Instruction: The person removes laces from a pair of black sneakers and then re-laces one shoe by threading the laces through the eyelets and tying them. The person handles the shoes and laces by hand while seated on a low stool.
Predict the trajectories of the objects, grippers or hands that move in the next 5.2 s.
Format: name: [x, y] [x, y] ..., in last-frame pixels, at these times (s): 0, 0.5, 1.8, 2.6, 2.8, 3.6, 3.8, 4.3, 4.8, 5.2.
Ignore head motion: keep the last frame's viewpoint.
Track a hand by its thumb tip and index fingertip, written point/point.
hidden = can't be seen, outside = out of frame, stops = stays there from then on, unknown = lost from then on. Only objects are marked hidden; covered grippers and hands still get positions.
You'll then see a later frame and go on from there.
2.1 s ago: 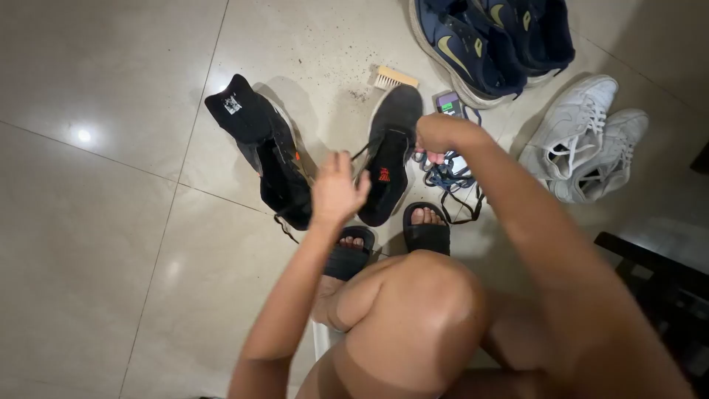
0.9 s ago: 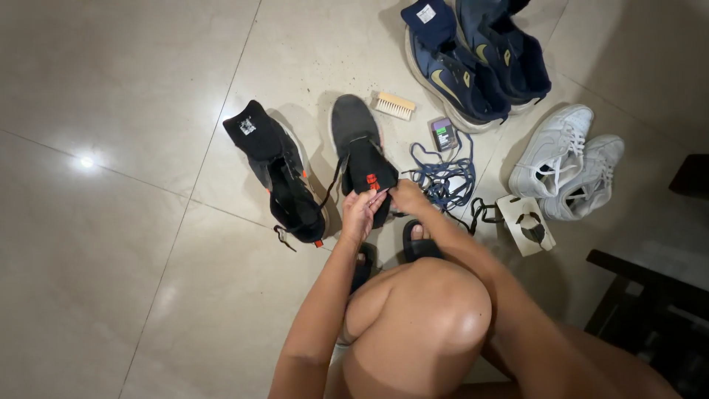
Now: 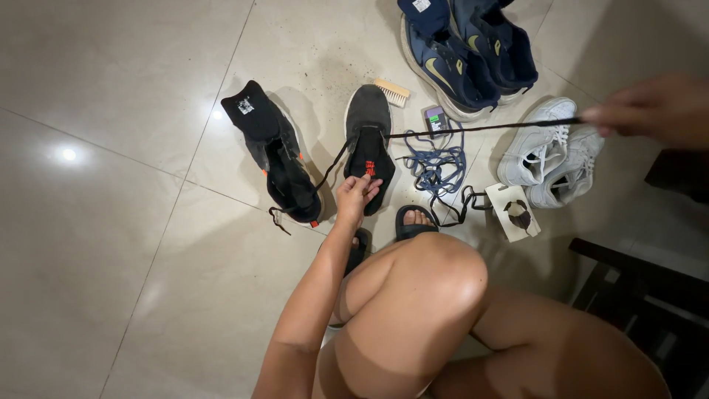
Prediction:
dark grey sneaker with red tongue logo: [368, 146] [369, 149] hidden [363, 137] [363, 133] [347, 139] stops
black shoelace: [443, 132] [447, 119] [426, 82] [303, 131] [296, 138] [255, 162] [250, 165] [327, 144] [373, 145] [382, 154]
left hand: [366, 176]/[366, 184] [368, 177]/[372, 181] [442, 70]/[439, 56] [170, 152]/[166, 152] [154, 165]/[153, 168] [189, 175]/[188, 172] [203, 174]/[203, 172] [334, 148]/[324, 130] [356, 159]/[355, 154] [358, 162]/[361, 159]
right hand: [594, 117]/[609, 130] [640, 58]/[604, 76] [448, 56]/outside [388, 123]/[376, 116] [361, 132]/[353, 121] [297, 158]/[292, 160] [291, 159]/[285, 158] [338, 147]/[337, 143] [390, 138]/[389, 135] [405, 148]/[403, 147]

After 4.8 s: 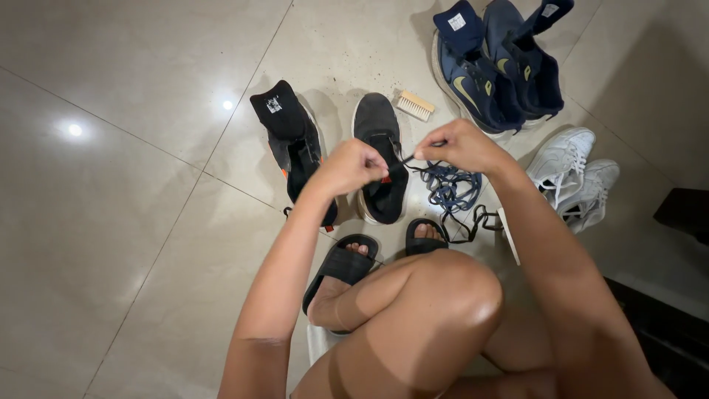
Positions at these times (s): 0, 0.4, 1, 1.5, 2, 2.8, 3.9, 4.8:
black shoelace: [402, 162] [406, 171] [376, 165] [374, 169] [372, 157] [370, 157] [311, 197] [371, 167]
left hand: [384, 173]/[383, 168] [382, 175]/[385, 173] [376, 171]/[372, 161] [373, 171]/[366, 159] [370, 168]/[359, 159] [363, 161]/[362, 156] [202, 253]/[210, 255] [367, 170]/[369, 162]
right hand: [421, 157]/[420, 153] [430, 168]/[428, 166] [382, 174]/[375, 166] [383, 177]/[379, 172] [386, 159]/[387, 155] [374, 161]/[376, 158] [400, 155]/[421, 138] [397, 164]/[391, 147]

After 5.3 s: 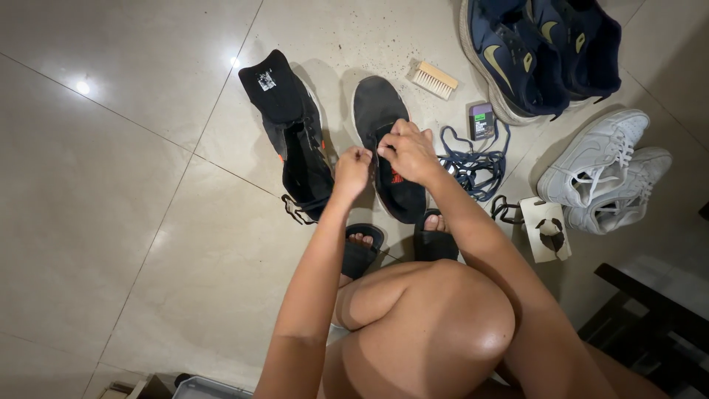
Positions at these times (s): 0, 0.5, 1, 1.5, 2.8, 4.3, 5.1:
black shoelace: [374, 150] [372, 149] [371, 142] [358, 145] [292, 150] [388, 137] [399, 130]
left hand: [368, 149]/[366, 155] [366, 152]/[363, 156] [369, 144]/[364, 141] [341, 151]/[341, 143] [127, 184]/[128, 172] [383, 143]/[386, 136] [392, 132]/[397, 130]
right hand: [381, 152]/[382, 148] [404, 159]/[411, 132] [413, 153]/[412, 137] [413, 153]/[413, 136] [411, 158]/[417, 138] [393, 149]/[384, 121] [405, 130]/[401, 124]

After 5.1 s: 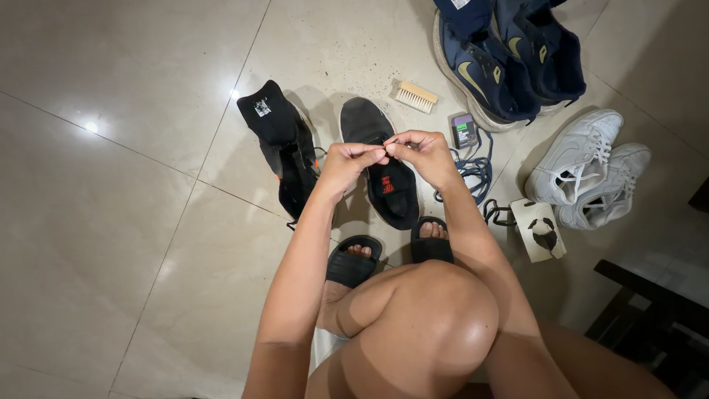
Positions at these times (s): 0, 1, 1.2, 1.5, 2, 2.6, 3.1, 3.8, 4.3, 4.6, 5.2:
black shoelace: [385, 149] [385, 154] [388, 154] [388, 154] [391, 154] [399, 152] [432, 158] [379, 153] [375, 151] [376, 151] [391, 155]
left hand: [379, 151]/[384, 148] [382, 168]/[381, 166] [384, 164]/[384, 162] [385, 162]/[384, 161] [388, 165]/[385, 164] [378, 178]/[363, 155] [361, 183]/[347, 174] [366, 171]/[356, 164] [361, 168]/[354, 164] [361, 167]/[354, 160] [385, 157]/[385, 151]
right hand: [391, 148]/[386, 143] [403, 157]/[402, 151] [405, 156]/[405, 152] [404, 159]/[403, 153] [403, 161]/[397, 148] [417, 146]/[416, 147] [572, 175]/[566, 172] [403, 164]/[395, 148] [399, 155]/[400, 153] stops

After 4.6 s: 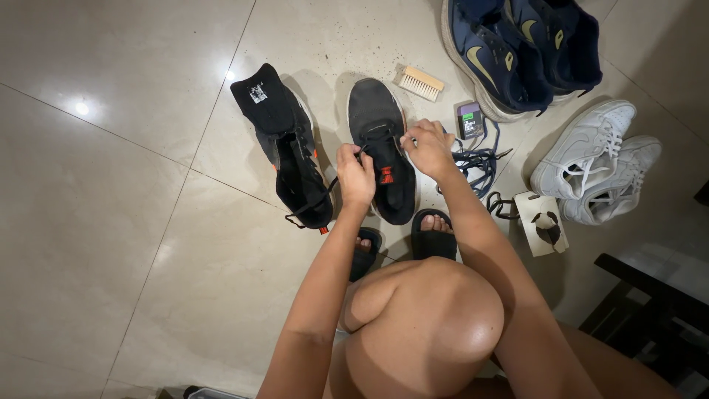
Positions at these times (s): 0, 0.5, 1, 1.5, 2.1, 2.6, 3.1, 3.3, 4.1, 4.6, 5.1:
black shoelace: [379, 139] [394, 142] [382, 139] [383, 144] [398, 138] [373, 150] [365, 155] [364, 155] [354, 164] [356, 156] [364, 152]
left hand: [364, 154]/[357, 147] [388, 144]/[389, 138] [356, 150]/[351, 151] [294, 161]/[292, 161] [373, 166]/[360, 153] [358, 168]/[360, 159] [359, 170]/[361, 159] [360, 170]/[362, 160] [285, 184]/[289, 171] [265, 223]/[262, 209] [362, 167]/[363, 156]
right hand: [405, 142]/[408, 144] [401, 144]/[405, 143] [418, 145]/[418, 152] [485, 147]/[481, 153] [468, 129]/[459, 139] [390, 159]/[387, 153] [376, 163]/[378, 157] [374, 163]/[376, 158] [405, 152]/[424, 122] [400, 153]/[413, 130] [384, 158]/[379, 151]

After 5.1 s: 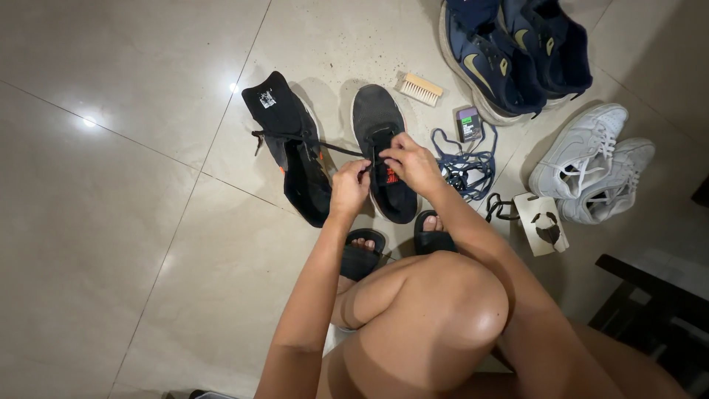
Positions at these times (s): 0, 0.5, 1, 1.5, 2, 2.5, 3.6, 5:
dark grey sneaker with red tongue logo: [384, 153] [387, 158] [385, 158] [385, 152] [384, 142] [397, 142] [390, 141] [390, 139]
black shoelace: [368, 157] [368, 161] [363, 153] [351, 147] [359, 157] [363, 147] [380, 135] [353, 146]
left hand: [366, 171]/[368, 161] [366, 168]/[368, 171] [356, 150]/[358, 158] [283, 131]/[280, 121] [388, 188]/[367, 184] [338, 161]/[342, 162] [374, 79]/[357, 61] [400, 145]/[403, 144]
right hand: [388, 163]/[383, 155] [378, 166]/[381, 166] [413, 173]/[413, 158] [412, 162]/[415, 154] [399, 174]/[400, 165] [408, 181]/[402, 172] [408, 162]/[413, 150] [413, 158]/[408, 142]

